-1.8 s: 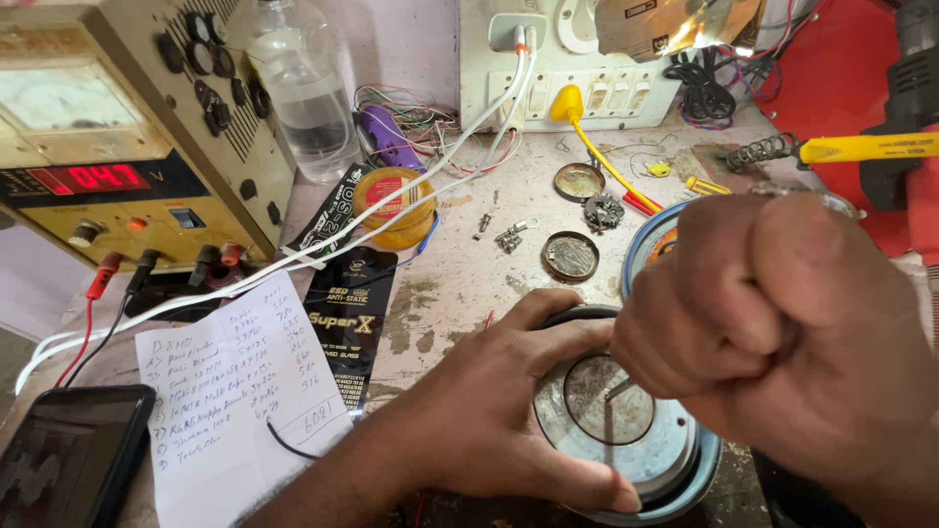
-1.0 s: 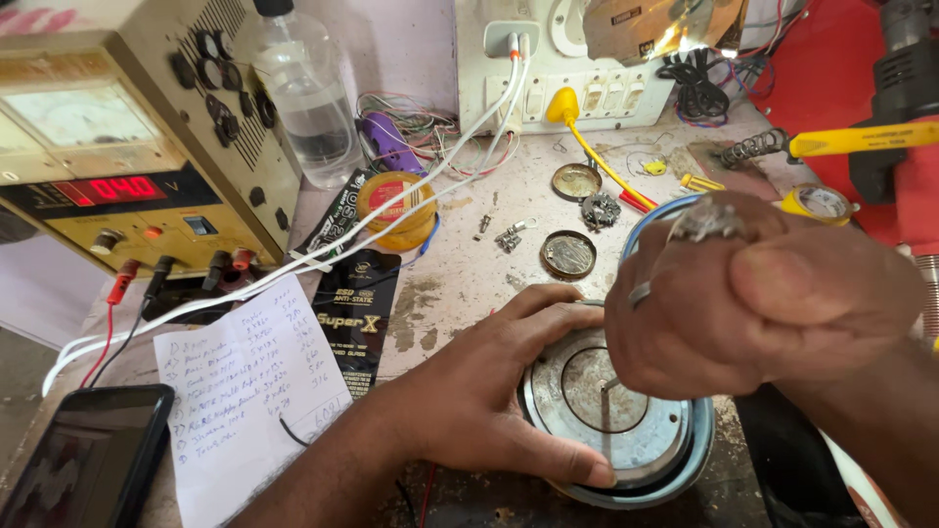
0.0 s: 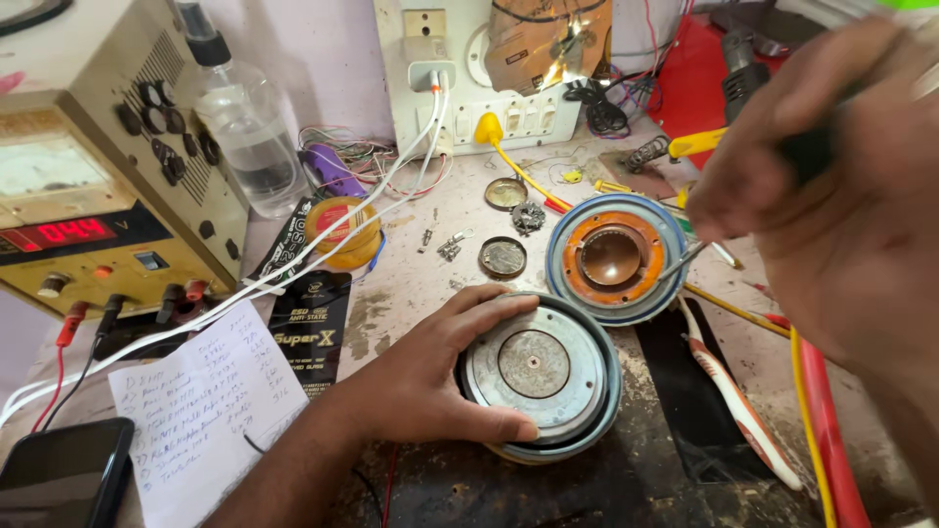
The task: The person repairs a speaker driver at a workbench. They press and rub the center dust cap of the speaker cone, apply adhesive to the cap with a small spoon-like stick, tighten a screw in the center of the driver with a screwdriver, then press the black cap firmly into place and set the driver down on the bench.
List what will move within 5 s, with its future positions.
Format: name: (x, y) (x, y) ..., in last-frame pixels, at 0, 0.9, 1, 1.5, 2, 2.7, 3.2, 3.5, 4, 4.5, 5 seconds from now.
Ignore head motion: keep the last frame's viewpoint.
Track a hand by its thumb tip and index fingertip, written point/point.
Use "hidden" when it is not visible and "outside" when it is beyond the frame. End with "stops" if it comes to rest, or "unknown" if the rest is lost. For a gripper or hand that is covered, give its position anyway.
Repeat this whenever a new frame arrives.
green-handled screwdriver: (778, 173) (780, 349) stops
black Super X plastic sheet: (690, 396) (690, 396) (690, 396) (690, 396) (690, 396) (698, 385) (675, 436) (725, 396) (608, 231) (572, 232) (509, 251)
orange and white toothbrush: (726, 390) (726, 390) (718, 339) (730, 342) (706, 331) (756, 318) (756, 427) stops
left hand: (521, 443)/(531, 305) (531, 494)/(543, 385) (536, 489)/(547, 374) (538, 487)/(544, 370) (550, 451)/(539, 396) (512, 370)/(506, 333) (513, 370)/(505, 328) (486, 328)/(489, 289) (502, 332)/(510, 275) (516, 315)/(532, 261) (488, 286)/(396, 171)
right hand: (856, 94)/(787, 145) (748, 416)/(755, 384) (736, 423)/(736, 379) (749, 428)/(749, 391) (715, 405)/(716, 371) (718, 474)/(732, 393) outside/(731, 477) (802, 440)/(803, 408) (645, 326)/(652, 314) (619, 316)/(673, 339) (588, 326)/(655, 337)

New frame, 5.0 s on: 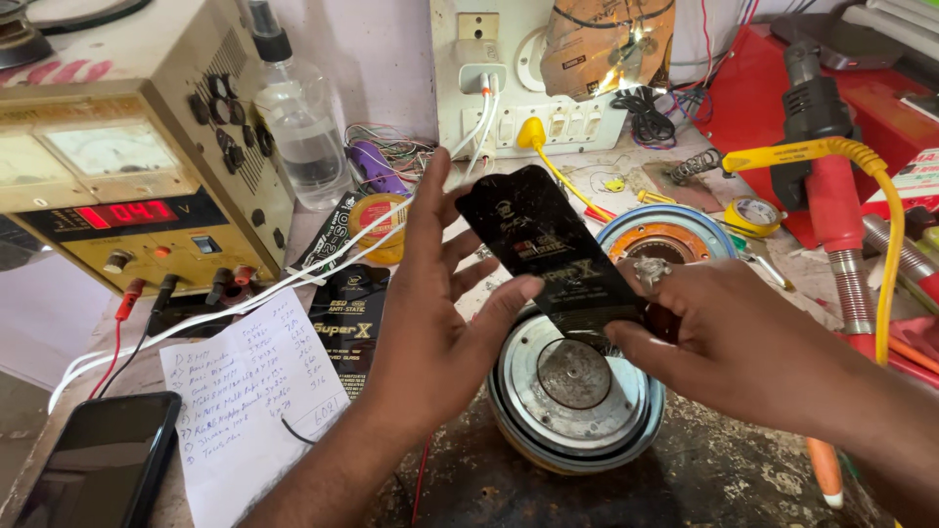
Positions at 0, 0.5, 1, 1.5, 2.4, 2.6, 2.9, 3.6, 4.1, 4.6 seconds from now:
black Super X plastic sheet: (555, 257) (592, 307) (613, 320) (590, 313) (585, 325) (586, 332) (588, 341) (583, 357) (590, 357) (587, 379)
left hand: (525, 290)/(442, 171) (489, 354)/(539, 254) (522, 346)/(527, 288) (526, 325)/(528, 287) (569, 397)/(565, 307) (581, 403)/(557, 313) (586, 409)/(562, 336) (580, 424)/(557, 306) (580, 461)/(550, 293) (579, 450)/(565, 303)
right hand: (622, 338)/(692, 354) (615, 345)/(595, 296) (621, 405)/(586, 278) (643, 401)/(600, 309) (619, 404)/(583, 294) (626, 401)/(583, 306) (618, 410)/(587, 326) (595, 420)/(591, 320) (611, 418)/(547, 306) (632, 408)/(564, 379)

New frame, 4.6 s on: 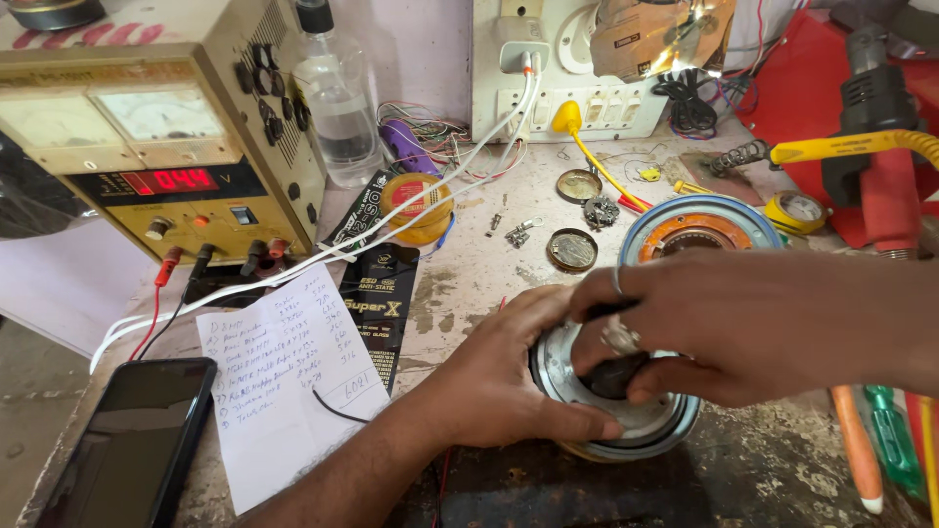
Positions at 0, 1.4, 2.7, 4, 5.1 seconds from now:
black Super X plastic sheet: (613, 370) (626, 364) (616, 353) (632, 345) (634, 359)
right hand: (658, 401)/(589, 368) (700, 371)/(605, 338) (642, 427)/(575, 371) (631, 390)/(596, 335) (667, 426)/(549, 314)

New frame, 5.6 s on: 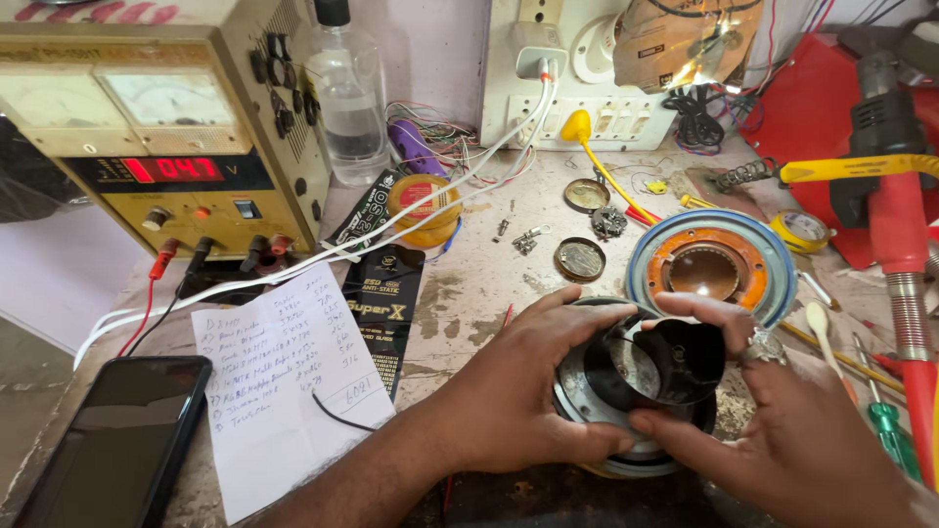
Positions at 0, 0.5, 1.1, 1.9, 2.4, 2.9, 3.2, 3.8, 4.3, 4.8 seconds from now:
black Super X plastic sheet: (653, 362) (637, 353) (626, 364) (623, 364) (614, 361) (614, 363) (614, 365) (613, 377) (618, 388) (611, 360)
round metal speaker driver magnet: (634, 387) (631, 392) (622, 390) (619, 391) (612, 388) (619, 422) (613, 387) stops
left hand: (612, 456)/(631, 308) (629, 446)/(611, 293) (606, 424)/(613, 310) (599, 417)/(598, 321) (650, 418)/(586, 283) (634, 417)/(614, 324) (611, 461)/(560, 263) (597, 452)/(596, 312) (597, 454)/(597, 315) (579, 430)/(585, 326)
right hand: (646, 427)/(669, 301) (635, 412)/(658, 306) (642, 432)/(640, 352) (626, 425)/(644, 314) (720, 422)/(645, 227) (511, 416)/(452, 228) (650, 428)/(574, 387) (618, 416)/(551, 369) (663, 399)/(606, 394) (598, 400)/(571, 321)

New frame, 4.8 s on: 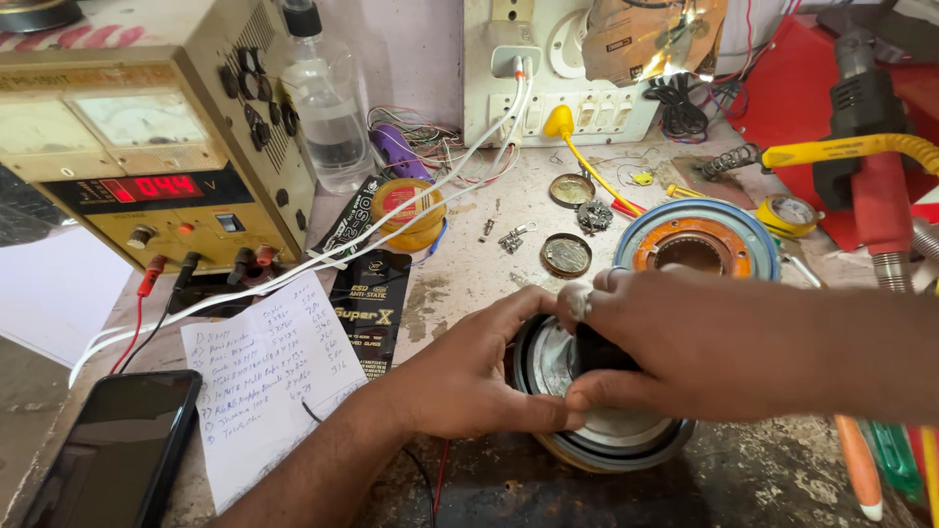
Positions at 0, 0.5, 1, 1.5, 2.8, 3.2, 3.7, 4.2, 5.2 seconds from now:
black Super X plastic sheet: (602, 355) (618, 380) (609, 369) (607, 375) (609, 372) (624, 374) (611, 376) (620, 385) (616, 361)
left hand: (570, 427)/(575, 322) (565, 418)/(583, 305) (563, 418)/(576, 320) (556, 401)/(585, 311) (555, 402)/(595, 311) (558, 403)/(586, 311) (559, 391)/(592, 309) (546, 359)/(584, 307) (556, 338)/(586, 304)
right hand: (589, 395)/(561, 317) (639, 418)/(590, 402) (681, 396)/(593, 404) (633, 419)/(568, 356) (633, 434)/(597, 352) (635, 400)/(596, 359) (656, 447)/(558, 401) (656, 419)/(608, 376) (615, 420)/(597, 331)

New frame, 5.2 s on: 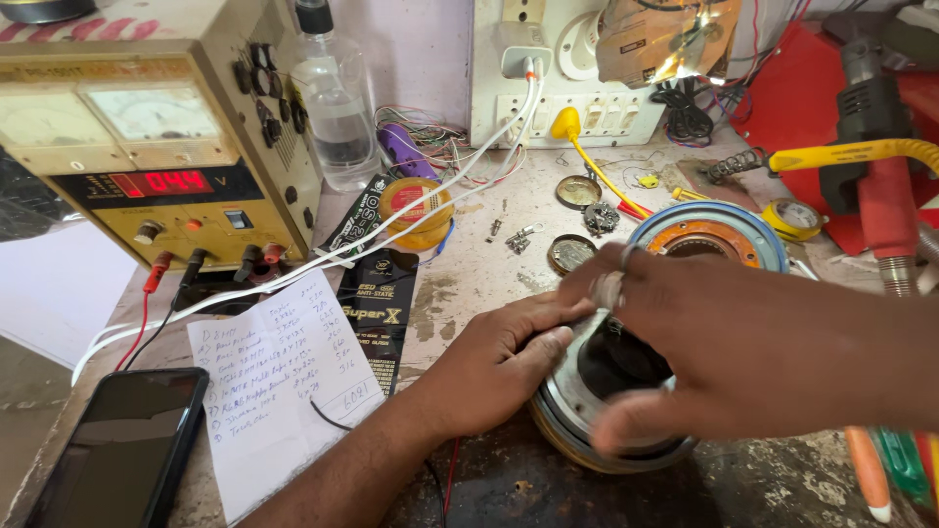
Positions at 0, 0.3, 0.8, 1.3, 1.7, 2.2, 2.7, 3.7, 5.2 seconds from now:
black Super X plastic sheet: (622, 362) (629, 375) (631, 366) (619, 407) (634, 389) (623, 367) (628, 364) (628, 370) (635, 362)
left hand: (563, 338)/(592, 305) (563, 338)/(592, 309) (563, 335)/(592, 312) (556, 355)/(586, 324) (573, 337)/(595, 312) (569, 329)/(577, 325) (566, 349)/(588, 318) (573, 335)/(589, 310) (577, 331)/(592, 304)
right hand: (622, 421)/(603, 332) (660, 406)/(571, 385) (624, 450)/(552, 340) (655, 390)/(602, 360) (648, 435)/(631, 349) (603, 390)/(584, 334) (614, 394)/(597, 312) (622, 407)/(595, 347) (644, 414)/(617, 321)

